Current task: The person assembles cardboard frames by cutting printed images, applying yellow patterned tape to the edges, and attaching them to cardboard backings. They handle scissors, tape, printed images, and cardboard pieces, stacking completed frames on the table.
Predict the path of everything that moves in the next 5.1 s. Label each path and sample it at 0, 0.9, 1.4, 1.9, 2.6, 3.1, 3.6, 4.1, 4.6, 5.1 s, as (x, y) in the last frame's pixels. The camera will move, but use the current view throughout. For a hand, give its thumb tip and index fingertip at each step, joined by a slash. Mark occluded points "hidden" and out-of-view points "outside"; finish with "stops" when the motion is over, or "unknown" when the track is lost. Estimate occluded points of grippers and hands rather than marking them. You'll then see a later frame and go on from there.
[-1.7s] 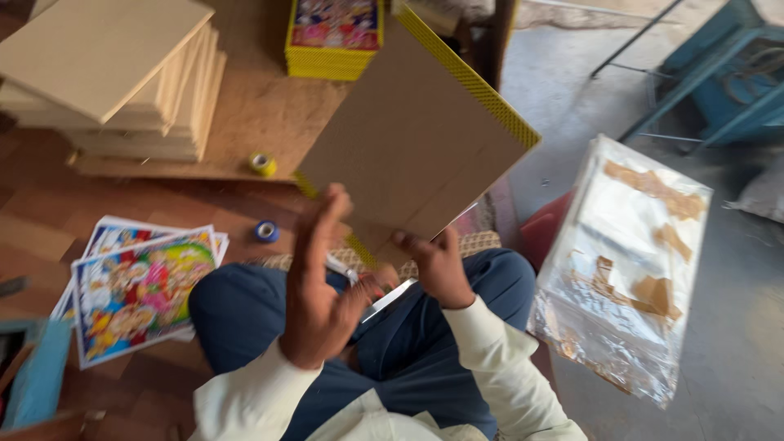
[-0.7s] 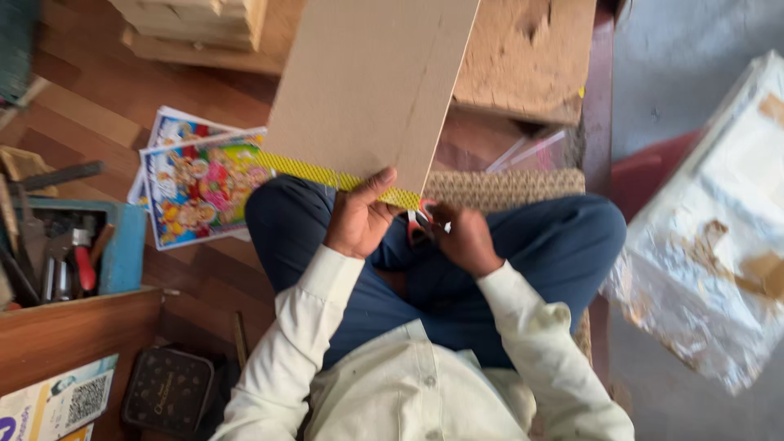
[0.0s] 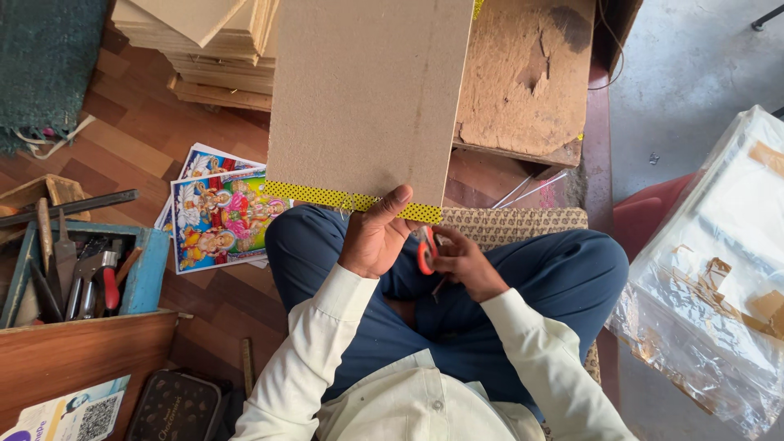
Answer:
cardboard-backed deity picture with yellow edging: (368, 92) (364, 81) (369, 82) (381, 91) (391, 100) (399, 102) (404, 115) (418, 122) (429, 131) (435, 146)
orange-handled scissors: (426, 247) (453, 266) (453, 264) (458, 253) (466, 248) (466, 245) (478, 230) (495, 214) (509, 207) (529, 200)
left hand: (399, 193)/(403, 188) (413, 195)/(414, 178) (408, 201)/(412, 193) (417, 210)/(426, 199) (418, 217)/(419, 194) (422, 221)/(423, 192) (416, 234)/(424, 210) (425, 245)/(432, 217) (423, 251)/(433, 237) (425, 266)/(428, 253)
right hand: (429, 263)/(432, 230) (428, 310)/(425, 252) (417, 307)/(423, 258) (413, 280)/(425, 245) (420, 280)/(430, 235) (420, 277)/(428, 238) (425, 250)/(439, 218) (444, 241)/(455, 202) (456, 232)/(471, 197) (475, 220)/(490, 188)

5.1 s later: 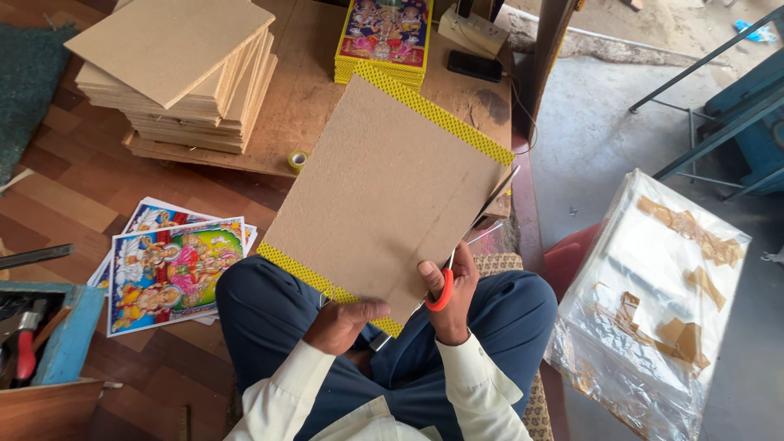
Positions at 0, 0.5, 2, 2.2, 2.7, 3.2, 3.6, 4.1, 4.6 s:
cardboard-backed deity picture with yellow edging: (385, 198) (381, 208) (328, 198) (337, 195) (336, 185) (400, 153) (392, 174) (389, 164) (389, 164)
orange-handled scissors: (463, 240) (467, 243) (385, 326) (378, 326) stops
yellow patterned tape roll: (298, 160) (298, 160) (298, 160) (298, 160) (298, 160) (298, 160) (298, 160) (298, 160) (335, 167)
left hand: (378, 311)/(381, 299) (372, 319)/(375, 314) (328, 280)/(324, 249) (326, 269)/(324, 239) (321, 240)/(324, 211) (356, 202)/(321, 170) (352, 224)/(340, 205) (326, 199)/(301, 172) (338, 181)/(331, 166)
right hand: (422, 262)/(434, 235) (427, 260)/(440, 236) (379, 354)/(393, 329) (385, 352)/(387, 329) (431, 222)/(479, 187) (420, 206)/(418, 195) (411, 204)/(403, 206) (407, 215)/(404, 216) (418, 239)/(416, 232)

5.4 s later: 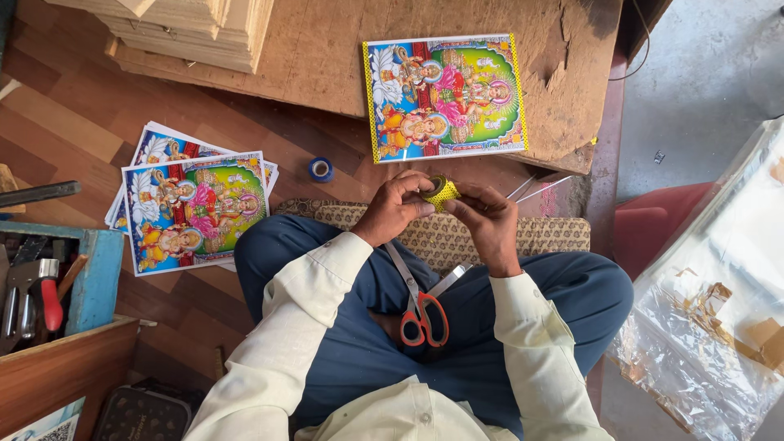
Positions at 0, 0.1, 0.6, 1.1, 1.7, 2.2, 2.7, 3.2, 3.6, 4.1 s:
yellow patterned tape roll: (440, 194) (441, 194) (440, 199) (361, 186) (366, 178) stops
left hand: (432, 210)/(435, 194) (433, 210)/(435, 194) (452, 214)/(437, 203) (388, 189)/(361, 190) (386, 173)/(371, 165) stops
right hand: (451, 205)/(455, 188) (459, 199)/(458, 189) (458, 192)/(459, 194) (525, 154)/(529, 163) (529, 155)/(530, 164) (530, 156)/(531, 164) (531, 155)/(533, 163) stops

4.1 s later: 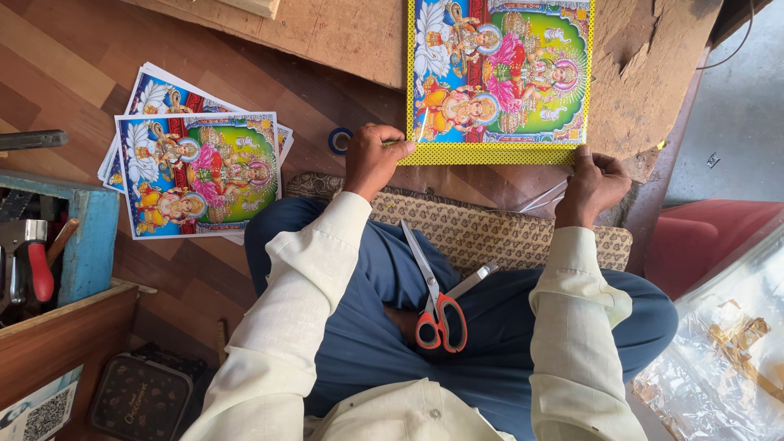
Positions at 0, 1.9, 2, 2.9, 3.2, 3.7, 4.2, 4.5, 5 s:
orange-handled scissors: (435, 292) (435, 292) (435, 292) (432, 252) (418, 210) (419, 207) (418, 209) (417, 208) (440, 265)
yellow patterned tape roll: (392, 148) (396, 157) (397, 157) (404, 157) (408, 155) (406, 154) (405, 154) (404, 154) (380, 56)
left hand: (412, 145)/(401, 141) (411, 136)/(412, 138) (414, 138)/(416, 139) (416, 133)/(415, 141) (416, 132)/(415, 141) (413, 134)/(413, 143) (412, 131)/(410, 143) (412, 131)/(408, 144) (393, 67)/(365, 11)
right hand: (584, 144)/(585, 155) (532, 183)/(543, 166) (474, 267)/(463, 259) (444, 269)/(417, 269) (418, 222)/(407, 218) (413, 224)/(410, 210) (413, 225)/(408, 211) (409, 225)/(408, 211) (448, 295)/(444, 278)

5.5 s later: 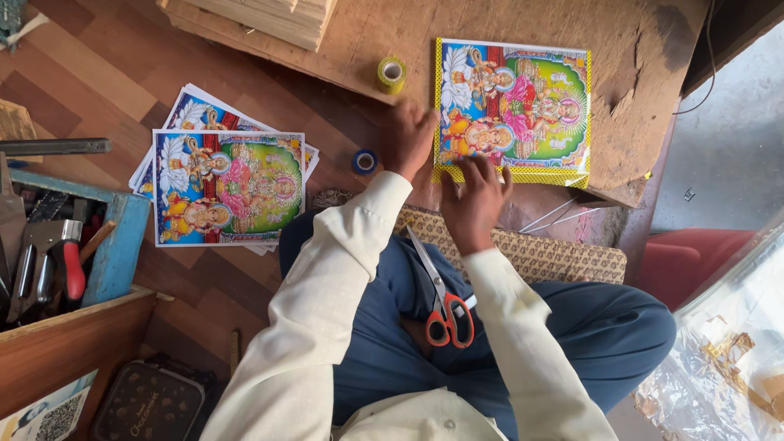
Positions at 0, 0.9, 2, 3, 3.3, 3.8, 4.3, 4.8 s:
cardboard-backed deity picture with yellow edging: (512, 109) (539, 151) (498, 181) (492, 187) (492, 192) (479, 188) (501, 191) (508, 190)
left hand: (438, 109)/(421, 119) (483, 173)/(488, 168) (431, 130)/(434, 126) (436, 131)/(429, 144) (437, 132)/(433, 143) (437, 131)/(433, 143) (488, 194)/(494, 188) (480, 181)/(499, 174)
right hand: (445, 173)/(453, 162) (559, 181)/(561, 173) (591, 210)/(609, 178) (588, 193)/(577, 191) (506, 185)/(527, 160) (504, 166)/(518, 178) (504, 171)/(508, 172) (521, 189)/(525, 177)

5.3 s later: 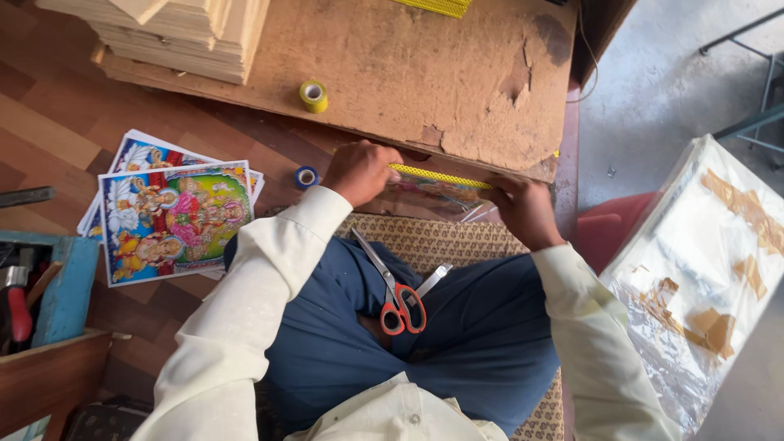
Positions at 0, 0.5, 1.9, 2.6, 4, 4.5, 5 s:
cardboard-backed deity picture with yellow edging: (441, 186) (423, 182) (418, 157) (422, 125) stops
yellow patterned tape roll: (314, 96) (314, 96) (314, 96) (314, 96) (416, 203) (374, 204) (335, 189)
left hand: (395, 169)/(399, 165) (368, 158)/(336, 131) (337, 103)/(338, 102) (347, 133)/(326, 123) (415, 217)/(408, 202) (397, 215)/(379, 199) (353, 188)/(324, 187)
right hand: (484, 190)/(484, 182) (486, 186)/(497, 175) (506, 169)/(494, 164) (474, 172)/(466, 172) (430, 200)/(427, 199) (473, 184)/(471, 189) (495, 181)/(492, 189)

